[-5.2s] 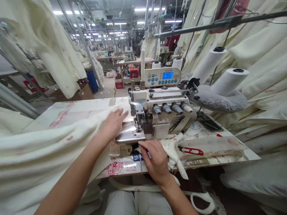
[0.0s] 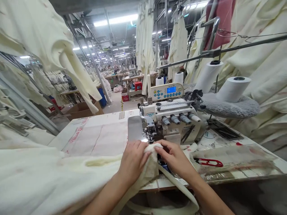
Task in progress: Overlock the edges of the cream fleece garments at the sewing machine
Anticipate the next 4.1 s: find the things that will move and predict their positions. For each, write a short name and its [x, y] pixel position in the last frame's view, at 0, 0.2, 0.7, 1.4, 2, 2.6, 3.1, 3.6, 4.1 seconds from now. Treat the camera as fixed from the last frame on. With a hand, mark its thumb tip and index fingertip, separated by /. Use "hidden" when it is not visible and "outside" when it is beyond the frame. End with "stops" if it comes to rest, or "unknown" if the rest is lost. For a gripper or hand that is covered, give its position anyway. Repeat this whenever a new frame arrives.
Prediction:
cream fleece garment: [72, 182] [81, 175] [92, 166] [91, 168] [100, 163] [97, 163] [97, 168] [95, 166] [95, 163]
left hand: [151, 152]/[151, 150] [148, 146]/[149, 148] [146, 140]/[147, 143] [146, 139]/[145, 144] [145, 141]/[145, 145] [149, 163]/[153, 152] [156, 177]/[162, 171] [155, 174]/[159, 164] [138, 156]/[149, 144]
right hand: [156, 147]/[154, 149] [156, 144]/[158, 148] [157, 139]/[155, 142] [153, 152]/[157, 167] [158, 151]/[159, 162] [156, 169]/[154, 166] [161, 172]/[160, 179] [171, 171]/[165, 170] [164, 151]/[159, 149]

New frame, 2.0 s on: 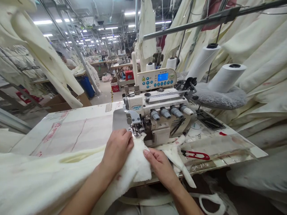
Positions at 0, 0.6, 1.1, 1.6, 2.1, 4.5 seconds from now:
cream fleece garment: [67, 176] [61, 178] [58, 188] [57, 183] [57, 179] hidden
left hand: [131, 139]/[131, 144] [134, 166]/[139, 153] [140, 184]/[147, 178] [140, 179]/[145, 167] [122, 158]/[135, 143] outside
right hand: [145, 151]/[146, 162] [141, 172]/[140, 168] [147, 177]/[146, 184] [159, 174]/[152, 174] [151, 151]/[146, 149] unknown

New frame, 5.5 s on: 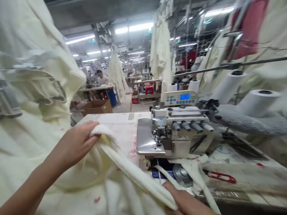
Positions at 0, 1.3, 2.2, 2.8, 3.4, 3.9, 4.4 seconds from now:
cream fleece garment: [94, 176] [116, 153] [115, 152] [113, 159] [110, 156] [111, 153] [101, 150]
cream fabric binding strip: [167, 175] [167, 175] [167, 175] [167, 175] [167, 175] [180, 167] [158, 198]
right hand: [168, 205]/[158, 191] [169, 142]/[168, 142] [166, 155]/[166, 163] [169, 174]/[164, 179] [175, 169]/[170, 166] [168, 147]/[166, 147] [163, 200]/[157, 198]

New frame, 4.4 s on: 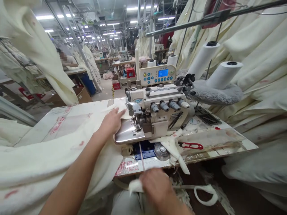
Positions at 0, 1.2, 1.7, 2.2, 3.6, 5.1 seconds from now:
cream fleece garment: [61, 155] [43, 182] [43, 182] [43, 182] hidden hidden
cream fleece garment: hidden hidden hidden outside [77, 152] [68, 157]
right hand: [144, 180]/[139, 180] [163, 172]/[163, 153] unknown

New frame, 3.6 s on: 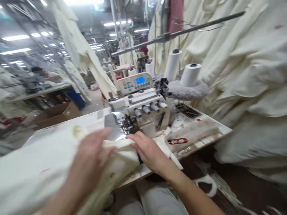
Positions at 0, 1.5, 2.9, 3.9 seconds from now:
cream fleece garment: [58, 173] [51, 183] [50, 195] [37, 188]
left hand: [117, 146]/[115, 133] [120, 134]/[120, 136] [130, 163]/[135, 157] [109, 130]/[116, 123]
right hand: [132, 143]/[126, 139] [129, 147]/[134, 155] [142, 155]/[135, 154] [133, 151]/[128, 149]

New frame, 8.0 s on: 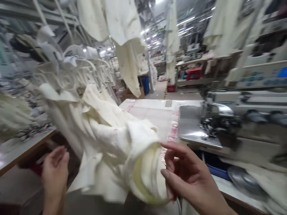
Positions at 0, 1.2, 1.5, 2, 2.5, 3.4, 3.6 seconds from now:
cream fleece garment: [119, 146] [151, 139] [144, 131] [152, 129] [156, 132] [150, 131] [148, 130]
right hand: [158, 163]/[157, 141] [231, 142]/[231, 150] [227, 140]/[224, 140] [231, 135]/[225, 138] [234, 136]/[229, 137] [235, 140]/[234, 145] [229, 139]/[228, 142]

